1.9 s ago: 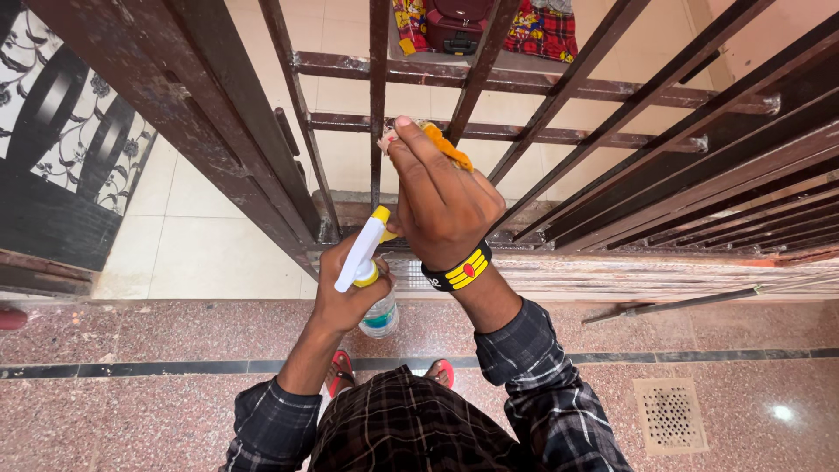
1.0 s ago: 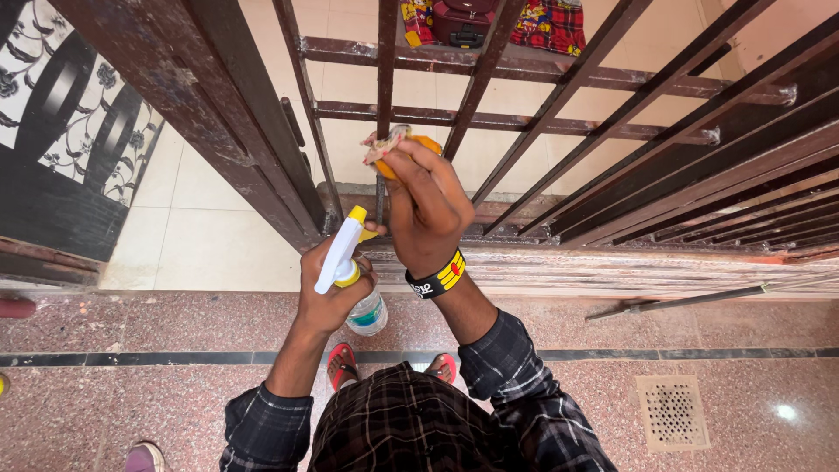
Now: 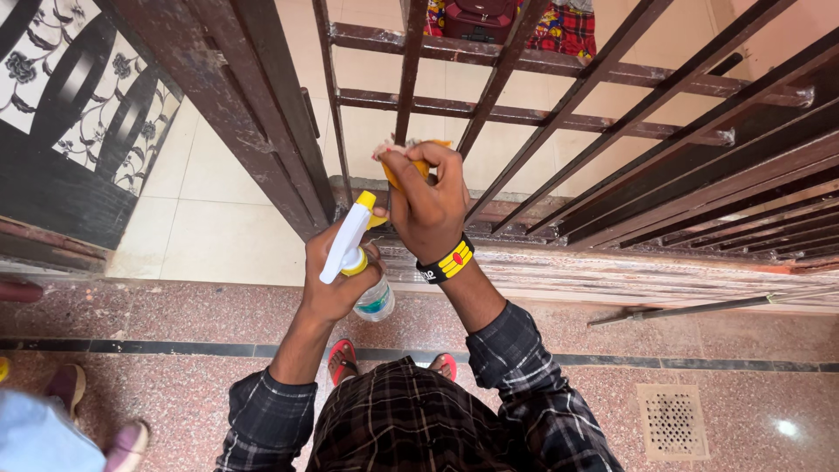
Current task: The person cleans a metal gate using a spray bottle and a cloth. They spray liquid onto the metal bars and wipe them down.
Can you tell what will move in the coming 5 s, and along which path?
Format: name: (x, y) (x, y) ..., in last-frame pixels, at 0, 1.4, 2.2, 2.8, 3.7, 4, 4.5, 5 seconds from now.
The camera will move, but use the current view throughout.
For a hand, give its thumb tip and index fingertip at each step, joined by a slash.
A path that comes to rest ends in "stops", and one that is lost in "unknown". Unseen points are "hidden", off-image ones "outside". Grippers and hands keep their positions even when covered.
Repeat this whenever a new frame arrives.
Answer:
clear spray bottle with white and yellow trigger: (358, 264) (380, 255) (401, 171) (391, 181) (385, 188) (384, 190) (383, 189) (387, 195)
frayed orange cloth: (410, 160) (515, 78) (528, 75) (519, 49) (533, 55) (547, 36) (525, 41) (508, 76)
left hand: (377, 267)/(383, 215) (401, 261)/(413, 204) (436, 176)/(466, 108) (417, 187)/(446, 115) (413, 195)/(439, 125) (411, 196)/(439, 128) (411, 196)/(437, 128) (414, 201)/(442, 137)
right hand: (399, 175)/(385, 148) (491, 84)/(504, 64) (501, 56)/(524, 42) (514, 56)/(540, 5) (472, 88)/(519, 45) (523, 38)/(530, 13) (508, 53)/(517, 33) (496, 76)/(506, 58)

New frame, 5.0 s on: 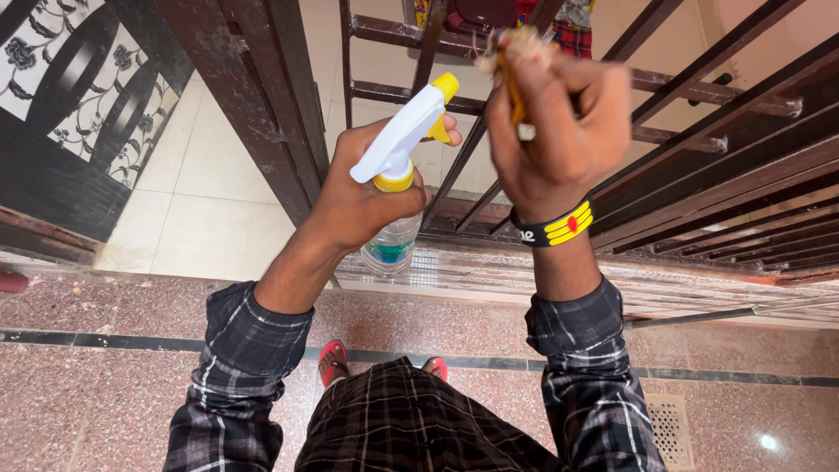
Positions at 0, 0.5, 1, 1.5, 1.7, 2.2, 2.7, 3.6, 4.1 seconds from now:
clear spray bottle with white and yellow trigger: (393, 184) (390, 187) (388, 193) (387, 198) (389, 202) (389, 208) (391, 210) (392, 218) (390, 221)
frayed orange cloth: (518, 68) (497, 117) (490, 127) (564, 113) (621, 56) (607, 73) (531, 148) (504, 176) (504, 178)
left hand: (420, 191)/(451, 127) (418, 193)/(444, 130) (417, 201)/(442, 138) (412, 207)/(438, 145) (413, 213)/(438, 152) (415, 220)/(440, 157) (415, 221)/(439, 160) (416, 229)/(437, 169) (414, 231)/(435, 172)
right hand: (506, 68)/(518, 49) (483, 121)/(493, 104) (478, 128)/(486, 112) (553, 103)/(565, 84) (603, 51)/(625, 34) (587, 77)/(601, 63) (527, 144)/(534, 131) (499, 174)/(502, 164) (499, 176)/(503, 169)

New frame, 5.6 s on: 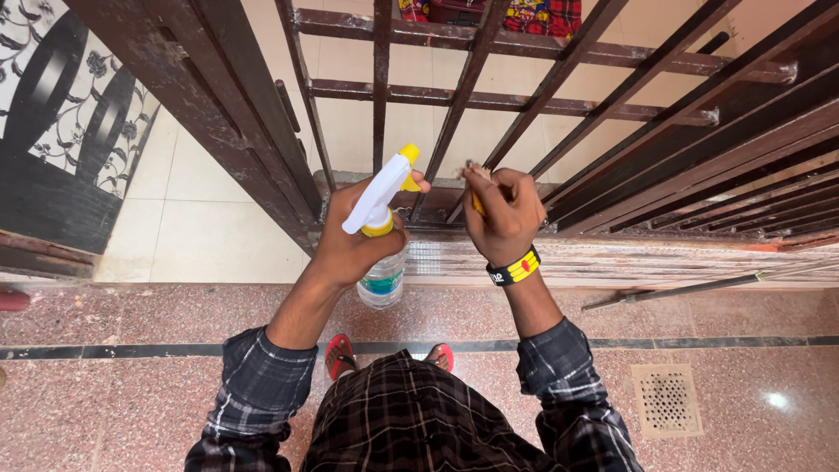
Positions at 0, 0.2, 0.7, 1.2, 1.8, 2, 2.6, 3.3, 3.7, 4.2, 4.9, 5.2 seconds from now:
clear spray bottle with white and yellow trigger: (379, 229) (377, 233) (388, 236) (387, 238) (387, 239) (388, 240) (383, 242) (382, 241) (382, 245) (373, 242) (365, 247) (365, 245)
frayed orange cloth: (476, 185) (541, 174) (544, 160) (537, 162) (540, 163) (557, 143) (552, 153) (526, 180) (463, 136) (444, 141) (435, 145) (439, 153)
left hand: (402, 236)/(421, 181) (401, 241)/(419, 183) (413, 244)/(432, 190) (411, 246)/(431, 193) (412, 247)/(430, 194) (412, 247)/(430, 193) (407, 249)/(423, 191) (405, 247)/(421, 189) (408, 250)/(421, 193) (397, 248)/(410, 191) (387, 250)/(399, 193) (389, 249)/(402, 194)
right hand: (471, 180)/(473, 170) (517, 157)/(528, 155) (535, 161)/(536, 154) (528, 161)/(531, 149) (531, 154)/(541, 147) (547, 139)/(560, 131) (546, 141)/(557, 132) (515, 166)/(522, 158) (442, 143)/(443, 122) (434, 137)/(436, 118) (434, 140)/(432, 128) (430, 149)/(429, 136)

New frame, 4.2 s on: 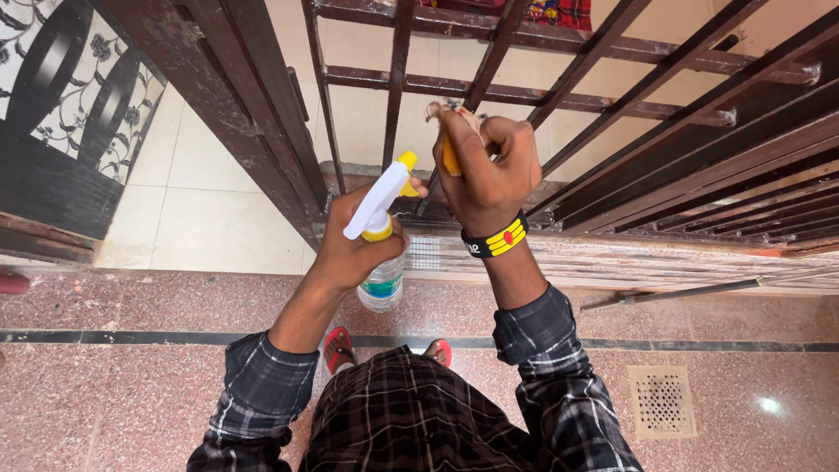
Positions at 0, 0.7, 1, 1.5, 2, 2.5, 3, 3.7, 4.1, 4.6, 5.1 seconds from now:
frayed orange cloth: (454, 134) (444, 138) (448, 146) (445, 152) (447, 144) (457, 132) (454, 131) (445, 142) (450, 132) (443, 137) (464, 132)
right hand: (444, 130)/(447, 110) (443, 133)/(443, 120) (439, 143)/(439, 129) (440, 152)/(439, 138) (441, 143)/(443, 131) (444, 128)/(448, 117) (444, 131)/(448, 119) (438, 137)/(439, 120) (443, 128)/(447, 113) (439, 132)/(437, 116) (460, 126)/(463, 110)

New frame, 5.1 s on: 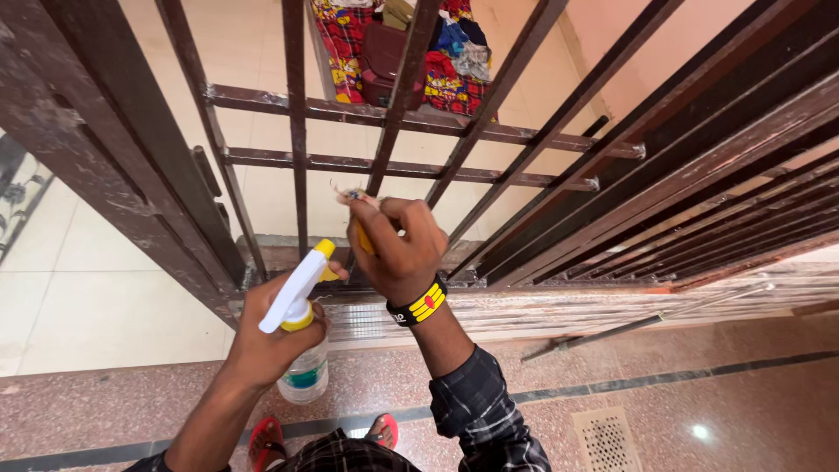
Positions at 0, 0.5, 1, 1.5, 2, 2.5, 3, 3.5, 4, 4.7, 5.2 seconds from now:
frayed orange cloth: (361, 216) (346, 213) (351, 216) (352, 212) (356, 216) (390, 223) (422, 198) (423, 211) (425, 209) (418, 215) (417, 212)
right hand: (358, 210)/(357, 197) (341, 211)/(339, 196) (349, 212)/(342, 198) (349, 210)/(345, 195) (352, 215)/(348, 200) (384, 220)/(385, 205) (414, 201)/(418, 182) (416, 206)/(420, 191) (415, 202)/(419, 190) (407, 213)/(419, 210) (408, 215)/(421, 204)

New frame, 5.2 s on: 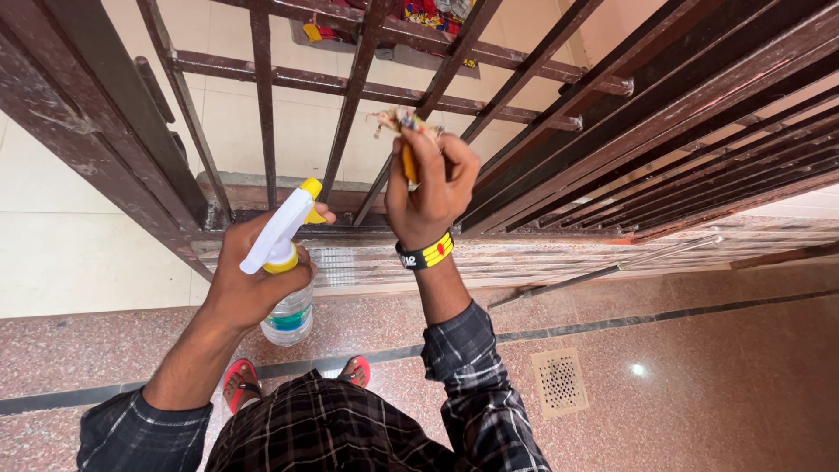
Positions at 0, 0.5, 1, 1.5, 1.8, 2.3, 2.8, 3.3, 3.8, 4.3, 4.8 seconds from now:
clear spray bottle with white and yellow trigger: (282, 264) (283, 262) (284, 262) (284, 264) (288, 268) (292, 268) (294, 271) (300, 271) (338, 259) (379, 235) (369, 238)
frayed orange cloth: (408, 138) (398, 151) (384, 172) (386, 185) (464, 162) (461, 160) (462, 160) (440, 179) (425, 190) (459, 158) (448, 171)
left hand: (312, 270)/(327, 215) (312, 268)/(325, 211) (312, 269)/(325, 214) (312, 271)/(325, 214) (314, 278)/(329, 218) (317, 277)/(334, 220) (320, 281)/(337, 223) (326, 282)/(345, 225) (361, 268)/(388, 220) (401, 247)/(427, 204) (391, 249)/(420, 206)
right hand: (398, 141)/(413, 128) (388, 160)/(395, 150) (380, 173)/(386, 169) (381, 182)/(385, 178) (455, 159)/(473, 145) (450, 153)/(477, 147) (460, 166)/(474, 152) (442, 180)/(454, 169) (428, 197)/(431, 185) (456, 163)/(465, 147) (442, 170)/(455, 159)

